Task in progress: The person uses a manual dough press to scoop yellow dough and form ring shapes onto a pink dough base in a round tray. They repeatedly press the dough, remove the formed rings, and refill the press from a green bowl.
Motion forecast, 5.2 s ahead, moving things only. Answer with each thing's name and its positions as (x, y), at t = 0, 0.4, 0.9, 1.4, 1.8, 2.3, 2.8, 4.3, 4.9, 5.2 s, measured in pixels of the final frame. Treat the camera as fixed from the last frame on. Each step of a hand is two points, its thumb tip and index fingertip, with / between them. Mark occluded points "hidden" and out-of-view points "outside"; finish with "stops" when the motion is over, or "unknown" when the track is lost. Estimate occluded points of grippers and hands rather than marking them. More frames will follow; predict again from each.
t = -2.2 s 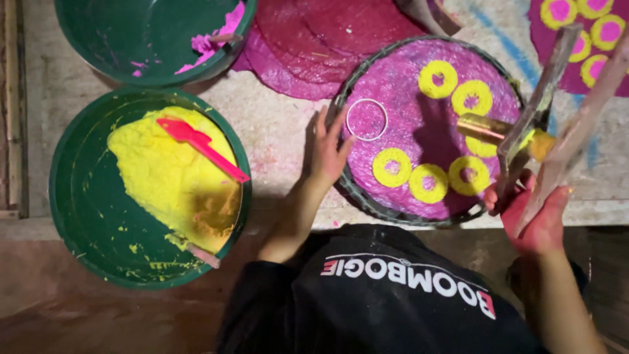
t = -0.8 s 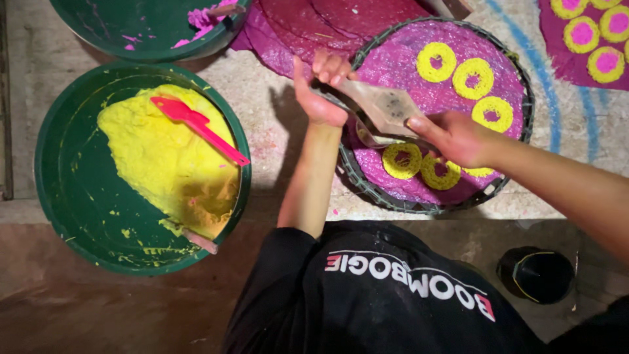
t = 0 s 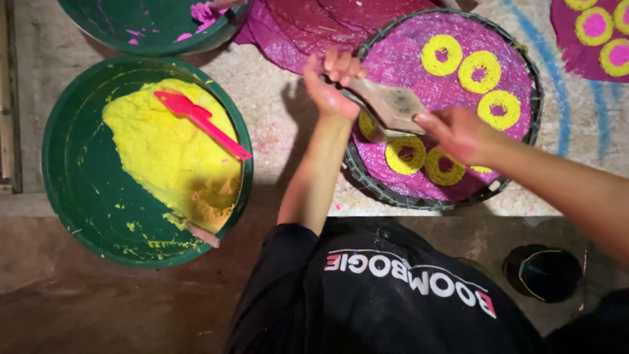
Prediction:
wooden dough press with brass barrel and yellow plunger: (388, 108) (495, 75) (543, 129) (617, 179) (498, 166) (372, 335) (167, 328) (59, 260) (84, 242) (147, 196)
thin white ring mold: hidden (380, 121) (398, 114) (445, 109) (454, 125) stops
wooden-handled dough knife: (195, 231) (195, 231) (195, 231) (195, 231) (195, 231) (195, 231) hidden (161, 143) (229, 167) (179, 173)
left hand: (314, 54)/(328, 70) (386, 129)/(382, 75) (398, 140)/(403, 81) (436, 136)/(459, 78) (483, 195)/(522, 124) (347, 328)/(350, 306) (180, 335)/(174, 305) (87, 250)/(48, 253) (108, 239)/(47, 230) (185, 206)/(148, 181)
right hand: (418, 118)/(431, 136) (526, 104)/(502, 125) (569, 178)/(515, 168) (626, 237)/(563, 204) (515, 230)/(524, 195) (435, 353)/(436, 293) (282, 304)/(279, 265) (174, 147)/(165, 149) (211, 190)/(211, 180) (183, 199)/(172, 189)

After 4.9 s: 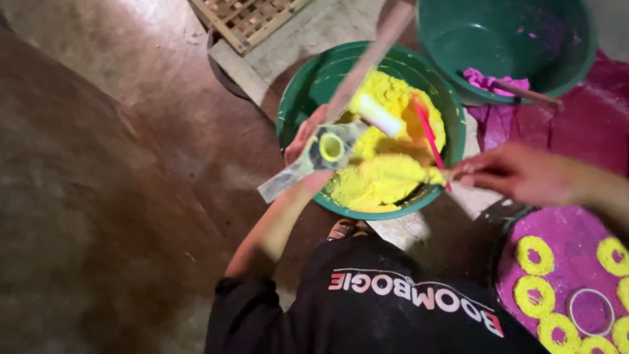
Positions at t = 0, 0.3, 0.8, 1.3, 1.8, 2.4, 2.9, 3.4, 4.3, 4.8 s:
wooden dough press with brass barrel and yellow plunger: (336, 133) (378, 142) (387, 140) (360, 111) (348, 97) (457, 167) (557, 318) (603, 308) outside outside
round black tray with pink liner: (575, 285) (575, 285) (575, 285) (575, 285) (575, 285) (575, 285) (575, 285) (575, 285) (571, 284) (615, 275)
wooden-handled dough knife: (444, 176) (403, 148) (415, 149) (391, 113) (390, 136) (341, 180) stops
left hand: (348, 145)/(333, 107) (392, 171)/(389, 135) (391, 164)/(389, 118) (366, 122)/(351, 89) (353, 110)/(347, 83) (402, 209)/(412, 196) (524, 309)/(551, 285) (580, 293)/(597, 261) (574, 204)/(581, 180) outside
right hand: (458, 182)/(443, 175) (432, 170)/(418, 157) (443, 170)/(439, 156) (422, 154)/(416, 118) (402, 150)/(400, 131) (538, 171)/(525, 109) outside outside/(576, 332) outside outside

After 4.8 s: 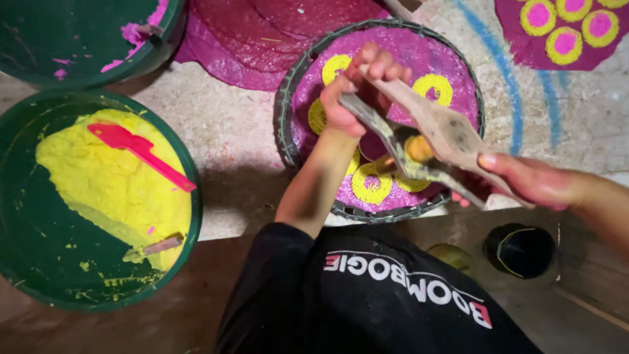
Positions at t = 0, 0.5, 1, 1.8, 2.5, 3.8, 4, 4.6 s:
wooden dough press with brass barrel and yellow plunger: (428, 143) (393, 126) (396, 109) (508, 130) (540, 151) (400, 70) (388, 67) (486, 50)
thin white ring mold: (375, 146) (375, 146) (375, 146) (380, 134) (386, 90) (381, 102) stops
left hand: (351, 80)/(367, 57) (307, 63)/(322, 61) (325, 41)/(335, 44) (391, 147)/(374, 94) (389, 109)/(379, 54) (327, 15)/(335, 30) (310, 2)/(320, 17) (402, 61)/(393, 41)
right hand: (480, 155)/(448, 174) (429, 144)/(423, 173) (432, 133)/(431, 149) (559, 163)/(506, 163) (582, 206)/(503, 189) (427, 83)/(444, 104) (412, 79)/(421, 93) (515, 80)/(501, 107)

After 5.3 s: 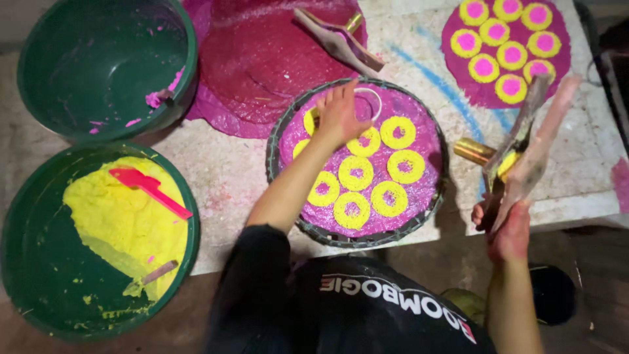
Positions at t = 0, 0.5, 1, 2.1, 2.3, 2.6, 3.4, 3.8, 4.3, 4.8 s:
wooden dough press with brass barrel and yellow plunger: (513, 162) (504, 174) (435, 143) (278, 339) outside outside outside outside outside (102, 260)
thin white ring mold: (364, 105) (310, 183) stops
wooden-handled dough knife: (152, 276) (152, 276) (152, 276) (152, 276) (152, 276) (152, 276) (121, 288) (107, 261) (170, 263) (82, 250)
left hand: (371, 126)/(352, 80) (287, 125)/(293, 112) (315, 221)/(280, 188) (274, 327)/(298, 299) outside/(236, 353) outside (1, 342)/outside (13, 334)/outside outside (119, 265)/(91, 245)
right hand: (531, 197)/(486, 194) (520, 213)/(473, 206) (460, 181)/(416, 179) (320, 323)/(284, 268) outside/(286, 344) outside (142, 278)/(125, 277) (119, 257)/(115, 255) (199, 237)/(163, 260) (99, 236)/(93, 234)

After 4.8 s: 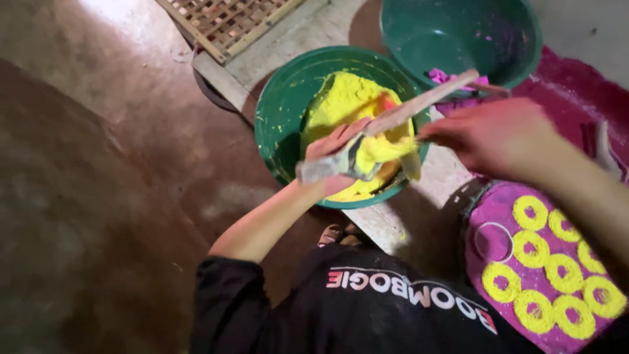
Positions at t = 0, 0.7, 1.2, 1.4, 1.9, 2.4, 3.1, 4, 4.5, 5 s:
wooden dough press with brass barrel and yellow plunger: (366, 148) (358, 142) (326, 111) (314, 96) (313, 81) (472, 191) (568, 312) (610, 310) (592, 266) (596, 262)
wooden-handled dough knife: (413, 141) (380, 158) (370, 148) (375, 154) (371, 153) (334, 202) stops
left hand: (371, 161)/(372, 133) (364, 165)/(358, 120) (335, 119)/(321, 93) (332, 116)/(321, 86) (321, 102)/(289, 60) (414, 228)/(434, 208) (511, 316)/(523, 309) (575, 210)/(617, 219) (521, 178)/(536, 188) (526, 183)/(538, 192)
right hand: (440, 146)/(426, 138) (396, 174)/(383, 157) (376, 165)/(371, 139) (391, 168)/(380, 150) (385, 170)/(377, 152) (549, 172)/(537, 104) (554, 333)/(605, 297) outside/(539, 348) (584, 303)/(550, 319) (590, 301)/(569, 309)

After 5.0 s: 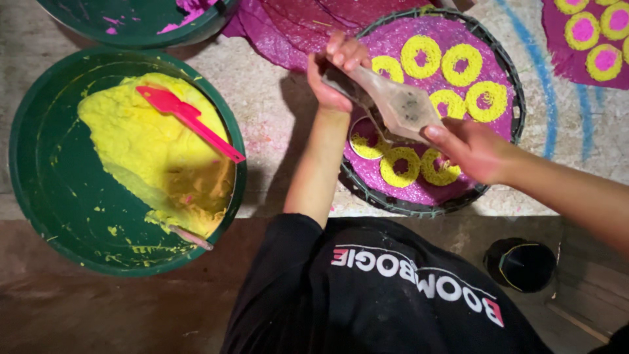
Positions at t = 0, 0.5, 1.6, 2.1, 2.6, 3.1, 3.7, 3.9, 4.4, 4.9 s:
wooden dough press with brass barrel and yellow plunger: (395, 106) (393, 126) (497, 104) outside outside stops
thin white ring mold: (370, 138) hidden (297, 111) (286, 163) (276, 161) (279, 166) (284, 173) stops
wooden dough press with dark center spot: outside outside outside outside outside (389, 54) (395, 104) (398, 106) (432, 136) (435, 127)
left hand: (311, 56)/(330, 55) (305, 72)/(327, 73) (317, 126)/(274, 73) (300, 175)/(264, 140) (297, 167)/(261, 133) (316, 42)/(329, 7) (329, 44)/(335, 65) (332, 50)/(337, 71) (369, 73)/(371, 93) (378, 69)/(380, 86)
right hand: (431, 130)/(434, 137) (430, 139)/(433, 165) (490, 139)/(464, 159) outside outside (442, 78)/(429, 96) (420, 121)/(424, 129) (423, 122)/(431, 134) (463, 151)/(462, 165) (460, 145)/(465, 151)

